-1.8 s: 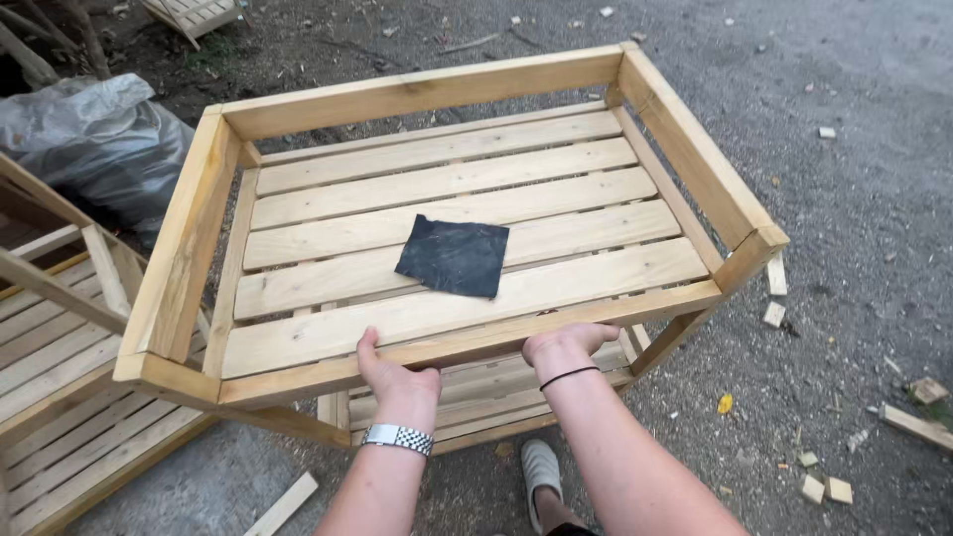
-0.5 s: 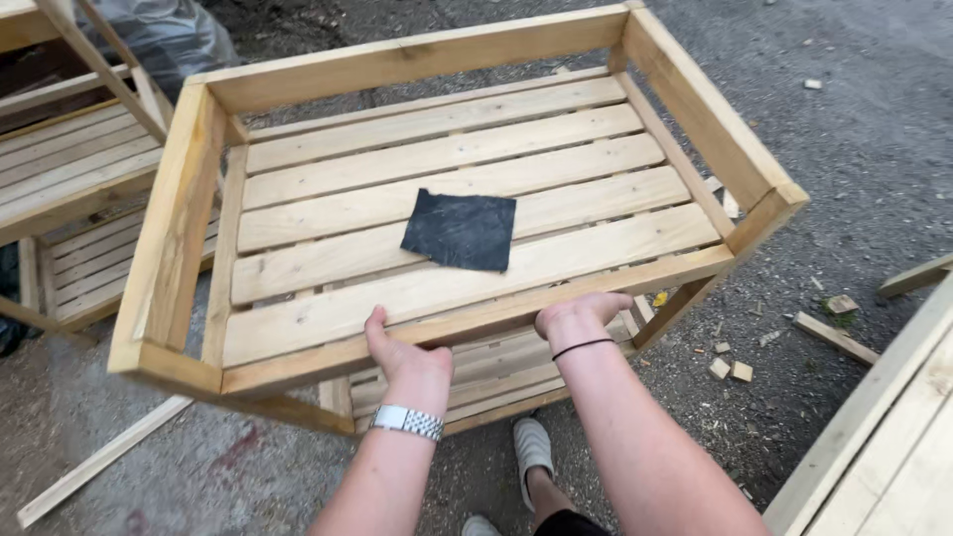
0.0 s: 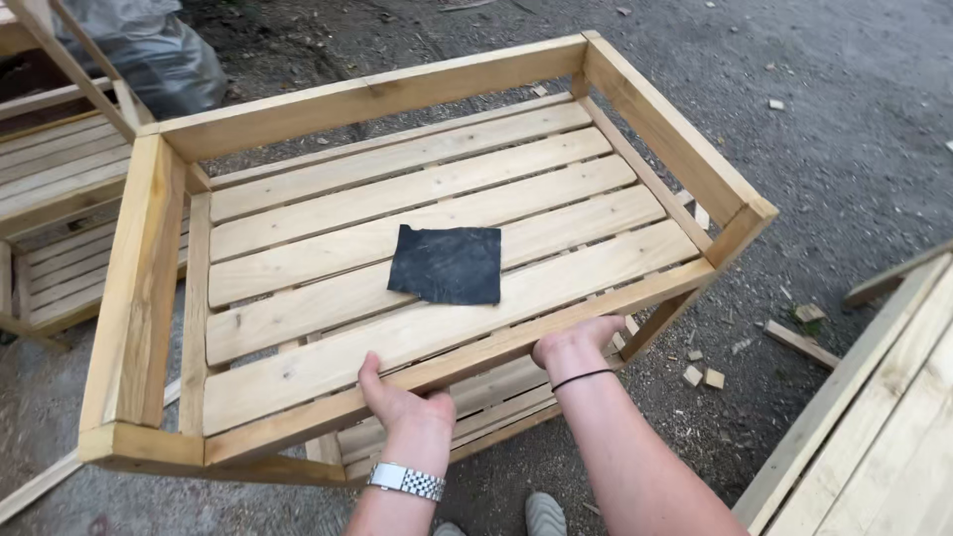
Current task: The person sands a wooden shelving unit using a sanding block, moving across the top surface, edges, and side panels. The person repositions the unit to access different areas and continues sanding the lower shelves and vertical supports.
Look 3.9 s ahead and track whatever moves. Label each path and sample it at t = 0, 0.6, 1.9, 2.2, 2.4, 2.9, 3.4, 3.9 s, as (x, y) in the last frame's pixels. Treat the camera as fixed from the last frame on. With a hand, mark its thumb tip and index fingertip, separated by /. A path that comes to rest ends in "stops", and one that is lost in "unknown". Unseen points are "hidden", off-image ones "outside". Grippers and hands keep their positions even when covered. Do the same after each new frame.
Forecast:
three-tier slatted wooden shelving unit: (424, 268) (443, 259) (463, 302) (441, 322) (435, 348) (461, 355) (490, 381) (495, 366)
black sandpaper sheet with tan backing: (445, 265) (445, 265) (445, 415) (409, 406) (404, 419) (420, 426) (465, 418) (435, 459)
left hand: (368, 357)/(391, 347) (319, 389)/(336, 381) (330, 448)/(327, 446) (325, 447)/(321, 452) (316, 443)/(310, 449) (324, 461)/(321, 464) (384, 497)/(381, 501) (387, 492)/(382, 496)
right hand: (631, 316)/(586, 282) (590, 281)/(609, 264) (467, 434)/(448, 407) (441, 414)/(412, 396) (423, 442)/(410, 405) (445, 445)/(423, 414) (484, 433)/(461, 409) (432, 527)/(421, 475)

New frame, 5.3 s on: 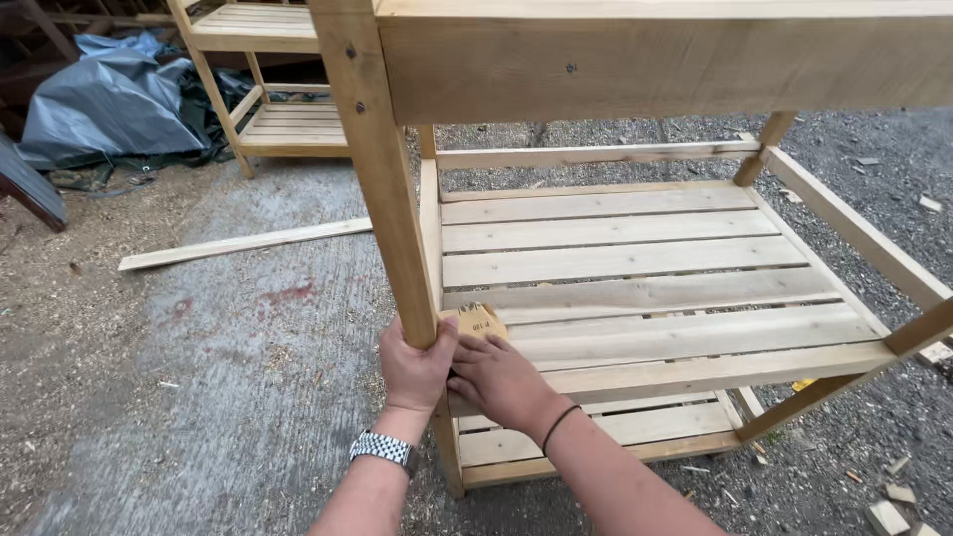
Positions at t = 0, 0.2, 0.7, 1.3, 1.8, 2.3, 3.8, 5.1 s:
black sandpaper sheet with tan backing: (476, 329) (476, 331) (461, 311) (470, 336) (498, 335) (491, 358) (493, 325) (507, 367)
right hand: (454, 389)/(446, 373) (459, 388)/(446, 366) (450, 359)/(444, 341) (454, 388)/(444, 371) (488, 404)/(483, 342) (474, 360)/(497, 327) (470, 371)/(447, 350) (486, 396)/(442, 368)

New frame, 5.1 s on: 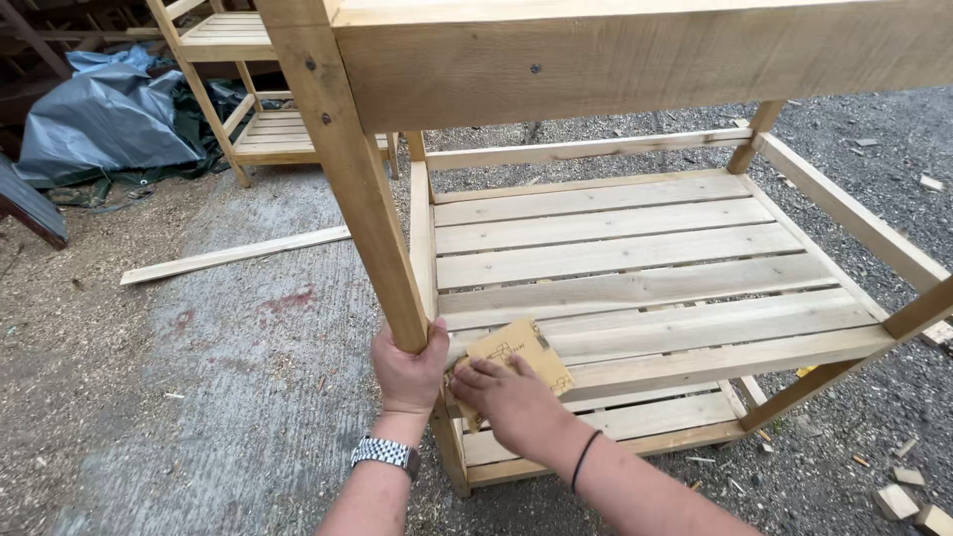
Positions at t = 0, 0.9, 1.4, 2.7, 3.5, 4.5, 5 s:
three-tier slatted wooden shelving unit: (618, 238) (615, 238) (626, 238) (629, 219) (624, 229) stops
black sandpaper sheet with tan backing: (509, 368) (572, 393) (534, 390) (648, 366) (662, 340) (558, 358) (518, 375)
left hand: (442, 321)/(432, 333) (451, 317)/(441, 329) (457, 308)/(447, 310) (449, 311)/(436, 320) (447, 317)/(439, 327) (447, 320)/(440, 330) (445, 315)/(437, 321)
right hand: (490, 397)/(445, 371) (569, 426)/(519, 371) (528, 426)/(483, 366) (642, 386)/(612, 337) (624, 337)/(626, 308) (544, 396)/(521, 348) (488, 404)/(480, 354)

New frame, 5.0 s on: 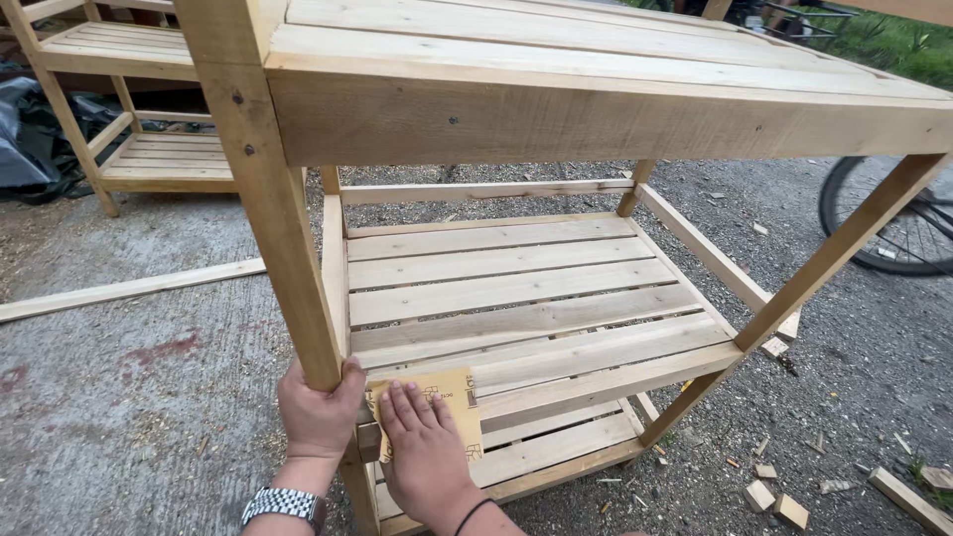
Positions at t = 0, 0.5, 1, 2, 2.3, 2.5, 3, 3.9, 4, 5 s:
three-tier slatted wooden shelving unit: (529, 268) (524, 266) (508, 272) (507, 261) (503, 262) (505, 265) (506, 259) (504, 249) (502, 254) (495, 250)
black sandpaper sheet with tan backing: (432, 414) (510, 386) (610, 375) (422, 342) (555, 326) (404, 350) (445, 330) (405, 300) (481, 283) (416, 297)
right hand: (401, 448)/(392, 396) (471, 383)/(483, 348) (565, 363)/(575, 335) (416, 375)/(405, 343) (516, 320)/(536, 293) (380, 376)/(383, 333) (423, 356)/(434, 315) (397, 327)/(395, 304) (470, 301)/(480, 278) (400, 315)/(396, 284)

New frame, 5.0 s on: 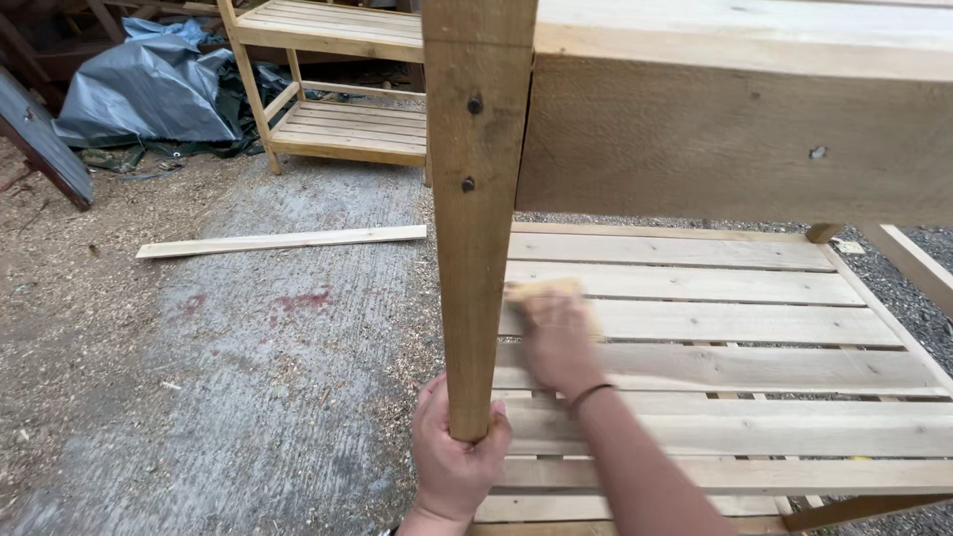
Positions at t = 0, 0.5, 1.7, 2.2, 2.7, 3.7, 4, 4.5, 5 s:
three-tier slatted wooden shelving unit: (692, 290) (711, 310) (746, 327) (746, 321) (742, 301) (775, 291) stops
black sandpaper sheet with tan backing: (551, 310) (718, 344) (725, 428) (535, 436) (653, 412) (442, 325) (490, 327) (506, 255) (497, 278)
left hand: (499, 409)/(484, 386) (497, 396)/(480, 405) (480, 377)/(470, 381) (474, 374)/(463, 379) (493, 363)/(481, 358) (465, 349)/(425, 283) (514, 352)/(481, 297) (512, 288)/(480, 241) (507, 294)/(469, 242)
right hand: (531, 328)/(530, 291) (677, 349)/(695, 317) (695, 450)/(710, 405) (504, 474)/(508, 419) (613, 440)/(626, 384) (594, 294)/(564, 251) (560, 311)/(535, 276) (607, 297)/(584, 244) (621, 353)/(593, 305)

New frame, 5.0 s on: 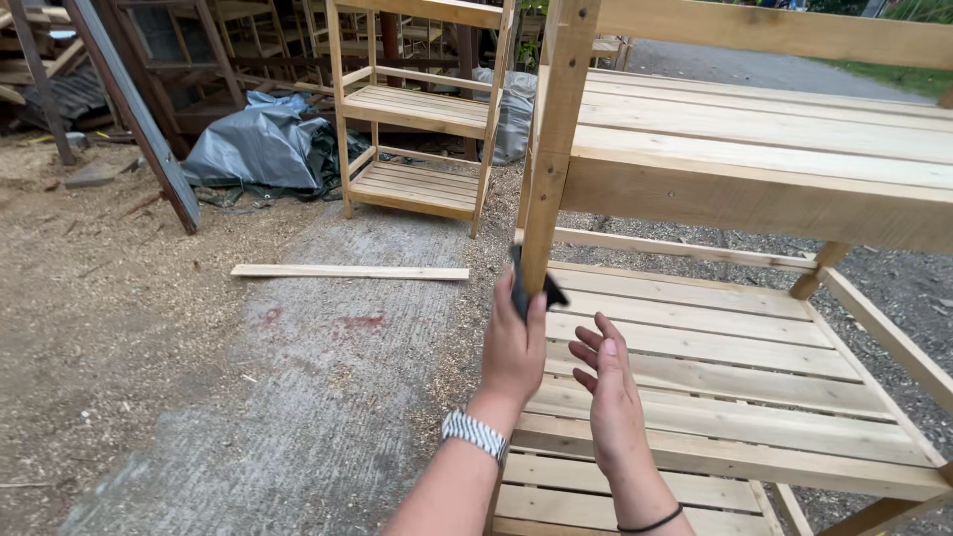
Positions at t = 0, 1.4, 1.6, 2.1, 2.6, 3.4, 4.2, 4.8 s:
black sandpaper sheet with tan backing: (533, 289) (549, 306) (551, 272) (552, 311) (537, 347) (552, 286) (550, 294) (537, 420)
left hand: (539, 297)/(517, 266) (499, 320)/(510, 314) (513, 337)/(522, 326) (481, 323)/(513, 324) (455, 323)/(489, 317) (476, 346)/(514, 350) (476, 338)/(514, 342) (523, 407)/(529, 398)
right hand: (613, 345)/(598, 321) (539, 306)/(560, 278) (520, 300)/(523, 280) (523, 320)/(507, 314) (522, 338)/(543, 285) (537, 323)/(551, 268) (536, 328)/(541, 275) (559, 425)/(543, 409)

